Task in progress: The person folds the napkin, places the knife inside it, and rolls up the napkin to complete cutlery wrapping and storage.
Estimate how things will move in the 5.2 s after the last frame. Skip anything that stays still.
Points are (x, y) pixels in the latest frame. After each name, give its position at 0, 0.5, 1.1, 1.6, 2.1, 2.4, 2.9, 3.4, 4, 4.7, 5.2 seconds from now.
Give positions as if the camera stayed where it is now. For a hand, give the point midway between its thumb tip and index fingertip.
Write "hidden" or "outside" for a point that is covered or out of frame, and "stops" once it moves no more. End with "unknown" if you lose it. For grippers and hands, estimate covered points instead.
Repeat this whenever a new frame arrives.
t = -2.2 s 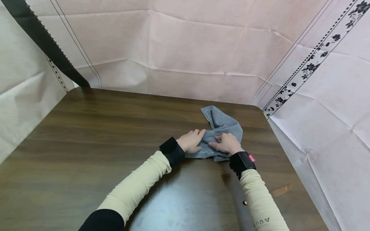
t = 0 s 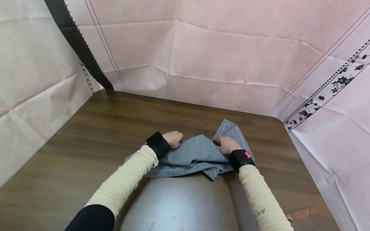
gray cloth napkin with white stitching: (193, 153) (193, 149) (193, 147) (189, 147) (195, 146) (197, 149) (196, 156) (198, 161) (198, 159) (198, 159) (194, 158)
left hand: (178, 144) (169, 117) (177, 133) (158, 143) (158, 139) (158, 138) (157, 137) (155, 136) (154, 170) unknown
right hand: (213, 143) (219, 145) (220, 143) (225, 139) (213, 179) (207, 189) (226, 208) (226, 203) (231, 164) (236, 152) (231, 127)

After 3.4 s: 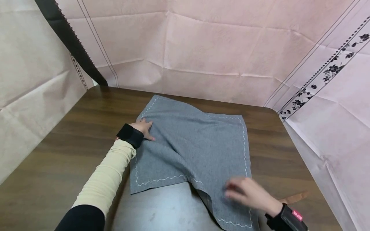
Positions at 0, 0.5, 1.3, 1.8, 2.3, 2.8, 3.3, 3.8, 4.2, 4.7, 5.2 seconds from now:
left hand: (152, 131) (152, 164) unknown
right hand: (224, 192) (228, 156) (232, 144) (227, 119) (224, 118) (222, 128) (227, 164) unknown

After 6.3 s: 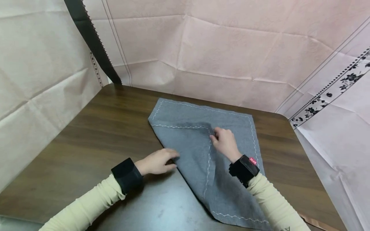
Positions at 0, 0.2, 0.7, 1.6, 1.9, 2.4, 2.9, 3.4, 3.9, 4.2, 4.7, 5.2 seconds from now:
gray cloth napkin with white stitching: (210, 157) (213, 155) (218, 149) (225, 142) (226, 141) (225, 139) (222, 136) (198, 137) (189, 142) (192, 139) (193, 145) (193, 145)
left hand: (177, 160) (181, 166) (193, 165) (202, 159) unknown
right hand: (212, 138) (218, 132) (234, 124) (253, 115) (254, 114) (237, 132) (226, 148) (212, 150) (205, 152) (195, 166) (235, 177) (246, 181)

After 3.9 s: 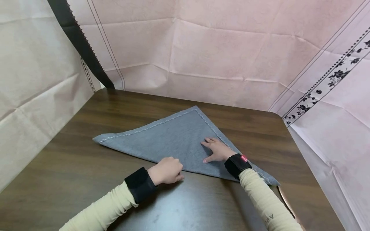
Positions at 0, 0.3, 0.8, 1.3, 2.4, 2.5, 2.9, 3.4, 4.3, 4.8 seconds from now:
copper-colored table knife: (289, 209) (289, 209) (289, 209) (289, 209) (300, 213) (303, 212) (307, 208) (289, 179) (207, 156) (185, 163)
left hand: (178, 176) (185, 164) (177, 163) unknown
right hand: (200, 152) (190, 166) (229, 176) (240, 179) (297, 213) (300, 213) (306, 209) (281, 178) (196, 155) (176, 165)

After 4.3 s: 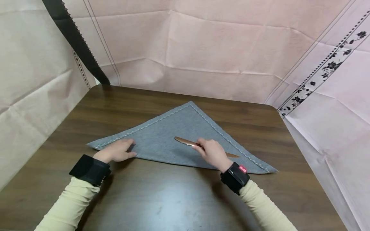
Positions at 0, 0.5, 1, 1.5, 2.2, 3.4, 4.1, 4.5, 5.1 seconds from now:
gray cloth napkin with white stitching: (185, 139) (185, 139) (185, 139) (186, 138) (188, 137) (193, 138) stops
copper-colored table knife: (204, 148) (183, 156) (182, 157) (184, 156) (181, 158) (181, 158) hidden hidden hidden
right hand: (194, 149) (175, 158) (177, 156) (177, 156) (166, 152) (190, 139) (214, 163) (215, 164) (259, 179)

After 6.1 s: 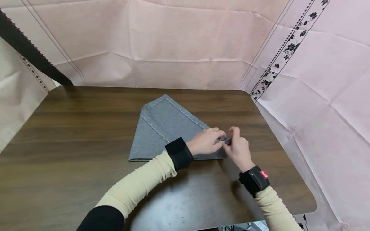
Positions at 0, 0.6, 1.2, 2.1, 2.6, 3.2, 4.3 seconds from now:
left hand: (221, 141) (194, 130) (142, 135) (138, 154) (146, 156) (146, 152) (146, 155)
right hand: (227, 137) (210, 138) (187, 149) (186, 159) (182, 156) (184, 152) (187, 150)

